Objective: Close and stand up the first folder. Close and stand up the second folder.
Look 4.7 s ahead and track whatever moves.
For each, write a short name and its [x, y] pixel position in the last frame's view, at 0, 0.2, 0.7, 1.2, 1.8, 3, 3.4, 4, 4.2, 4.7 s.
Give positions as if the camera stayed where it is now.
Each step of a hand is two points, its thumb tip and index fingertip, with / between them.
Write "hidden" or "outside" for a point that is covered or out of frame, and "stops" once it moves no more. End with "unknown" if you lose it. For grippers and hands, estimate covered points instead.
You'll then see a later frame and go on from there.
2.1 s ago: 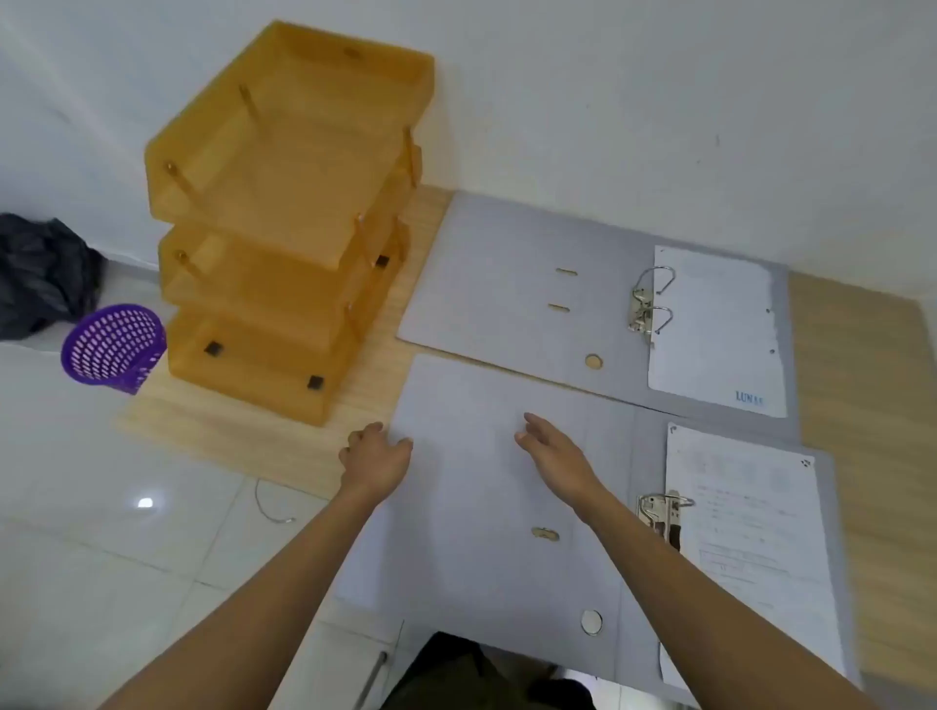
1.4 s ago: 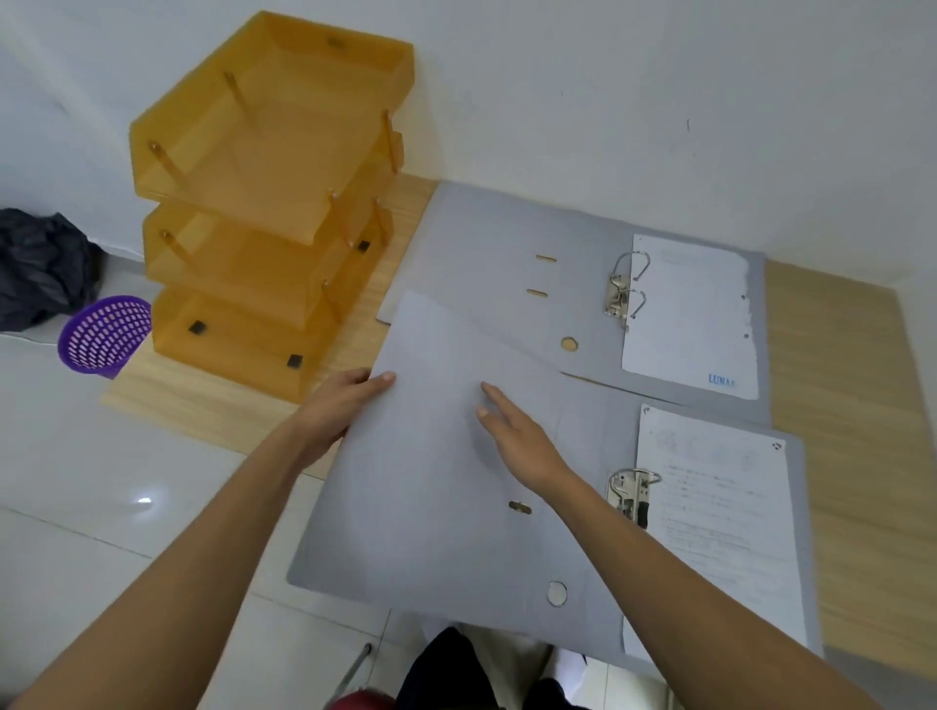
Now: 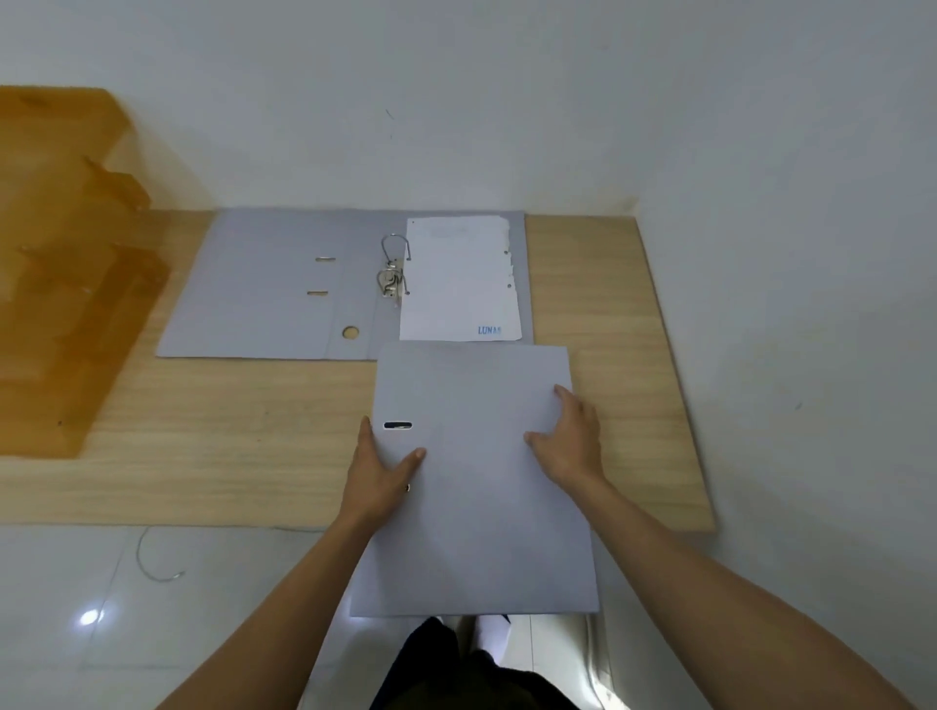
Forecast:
grey lever arch folder: [473, 476] [475, 481] [476, 487] [518, 457] [626, 263] [701, 206] [692, 206] [597, 252] stops
left hand: [421, 451]/[376, 417] [422, 454]/[383, 420] [415, 429]/[404, 438] [493, 344]/[519, 367] [629, 303]/[621, 227] [706, 257]/[685, 173] [684, 260]/[669, 195] [599, 261]/[600, 225] [472, 268]/[475, 242] [213, 311]/[215, 310]
right hand: [529, 434]/[560, 389] [519, 440]/[528, 396] [463, 449]/[491, 419] [521, 357]/[546, 352] [629, 273]/[670, 200] [733, 251]/[758, 227] [722, 258]/[748, 230] [649, 275]/[666, 247] [528, 288]/[540, 263] [317, 309]/[329, 289]

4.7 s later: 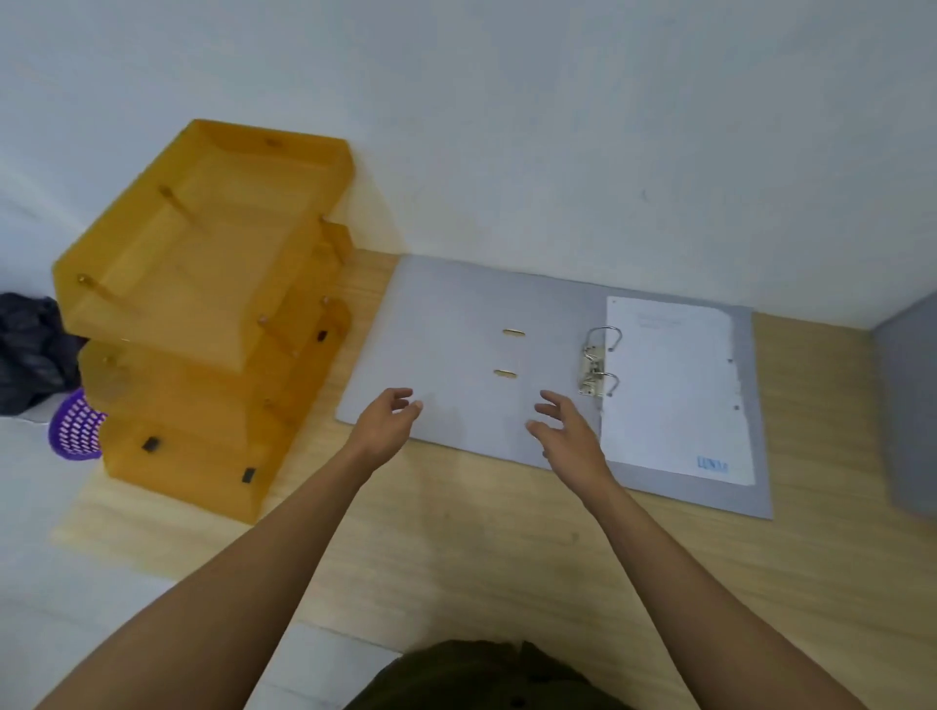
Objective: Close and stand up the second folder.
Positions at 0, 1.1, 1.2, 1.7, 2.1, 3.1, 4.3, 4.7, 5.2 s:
grey lever arch folder: [564, 378] [579, 391] [581, 383] [610, 402] [634, 400] [669, 448] [867, 378] outside outside
left hand: [416, 400]/[409, 389] [407, 341]/[399, 322] [414, 344]/[413, 312] [492, 267]/[538, 281] [603, 342]/[599, 332] [646, 477]/[590, 432] outside/[912, 420] outside outside
right hand: [531, 419]/[539, 391] [467, 372]/[474, 353] [458, 352]/[467, 337] [512, 283]/[504, 283] [654, 339]/[645, 311] [725, 498]/[732, 459] outside outside outside

